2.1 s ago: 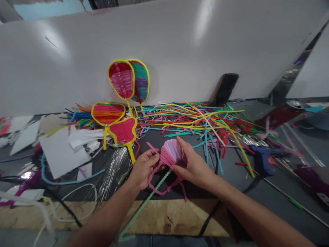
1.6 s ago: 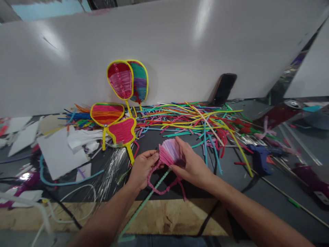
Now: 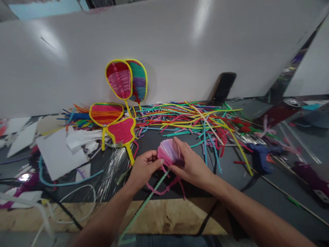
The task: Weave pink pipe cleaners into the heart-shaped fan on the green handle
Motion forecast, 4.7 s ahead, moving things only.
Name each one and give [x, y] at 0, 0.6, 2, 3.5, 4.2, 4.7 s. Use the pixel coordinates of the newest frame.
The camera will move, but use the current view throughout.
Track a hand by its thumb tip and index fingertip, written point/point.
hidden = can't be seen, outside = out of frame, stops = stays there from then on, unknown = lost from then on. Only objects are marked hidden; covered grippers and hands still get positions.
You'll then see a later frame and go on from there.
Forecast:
pink heart-shaped pipe cleaner fan with green handle: [168, 156] [168, 156] [163, 151] [169, 147] [166, 148] [169, 149]
left hand: [165, 160]/[165, 157] [166, 162]/[167, 158] [161, 157]/[158, 145] [157, 153]/[158, 159] [161, 155]/[165, 156] [165, 157]/[165, 163]
right hand: [172, 165]/[173, 138] [171, 165]/[173, 138] [175, 154]/[171, 144] [182, 146]/[179, 137] [168, 168]/[167, 167] [169, 171]/[167, 172]

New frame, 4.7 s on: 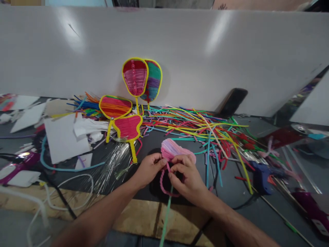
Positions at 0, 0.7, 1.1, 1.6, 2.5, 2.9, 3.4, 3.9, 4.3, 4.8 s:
pink heart-shaped pipe cleaner fan with green handle: [174, 152] [176, 151] [168, 163] [167, 166] [172, 178] [178, 167] [164, 148] [164, 149] stops
left hand: [169, 159]/[168, 165] [163, 153]/[162, 157] [157, 146]/[160, 146] [161, 156]/[162, 152] [170, 162]/[171, 161] [175, 174]/[179, 175] [162, 152]/[165, 155] [164, 154]/[167, 157] [166, 156]/[166, 152] [164, 154]/[164, 155]
right hand: [171, 173]/[169, 174] [194, 147]/[188, 142] [186, 154]/[180, 154] [184, 155]/[181, 162] [175, 168]/[169, 161] [184, 155]/[183, 146] [183, 157]/[180, 162] [182, 161]/[178, 159] [182, 159]/[176, 159] [182, 161]/[176, 156]

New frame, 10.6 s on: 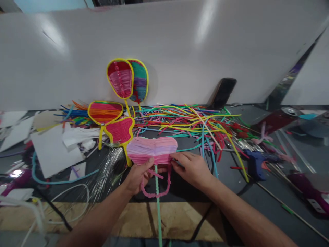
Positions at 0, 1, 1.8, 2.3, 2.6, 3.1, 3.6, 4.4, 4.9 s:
pink heart-shaped pipe cleaner fan with green handle: [154, 154] [156, 153] [165, 150] [165, 149] [164, 151] [162, 152] [161, 154] stops
left hand: [155, 157]/[162, 156] [156, 156]/[162, 158] [154, 154]/[158, 154] [152, 153]/[153, 153] [153, 157]/[154, 150] [158, 158]/[160, 150] [160, 160]/[161, 149] [161, 162]/[161, 149] [158, 157]/[158, 146]
right hand: [174, 160]/[169, 156] [171, 164]/[165, 161] [175, 156]/[174, 157] [175, 156]/[174, 156] [174, 157]/[173, 158] [173, 158]/[171, 160] [172, 159]/[170, 161] [170, 160]/[169, 163] [170, 161]/[169, 163]

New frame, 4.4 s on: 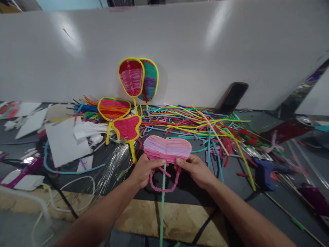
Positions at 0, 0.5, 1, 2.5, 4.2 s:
pink heart-shaped pipe cleaner fan with green handle: [167, 153] [166, 154] [176, 143] [179, 146] [155, 157]
left hand: [168, 161]/[167, 148] [165, 156]/[164, 145] [164, 155]/[164, 151] [164, 156]/[166, 152] [163, 161]/[166, 169]
right hand: [177, 160]/[174, 163] [176, 161]/[174, 163] [186, 150]/[184, 152] [203, 135]/[190, 138] [173, 166]/[171, 166]

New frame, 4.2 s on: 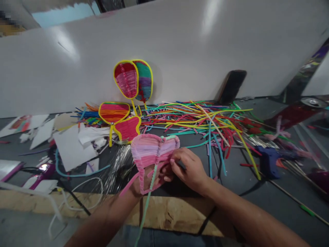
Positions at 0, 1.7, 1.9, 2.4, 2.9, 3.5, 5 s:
pink heart-shaped pipe cleaner fan with green handle: [155, 154] [178, 156] [171, 150] [159, 142] [164, 141] [165, 144] [171, 151]
left hand: [164, 157]/[167, 165] [160, 149]/[161, 150] [154, 145]/[154, 148] [146, 141]/[144, 144] [153, 143]/[153, 144] [155, 145]/[155, 145] [170, 162]/[172, 152]
right hand: [173, 162]/[171, 162] [180, 150]/[177, 143] [188, 143]/[189, 137] [181, 148]/[181, 146] [179, 150]/[180, 153] [188, 147]/[191, 138] [175, 157]/[174, 142]

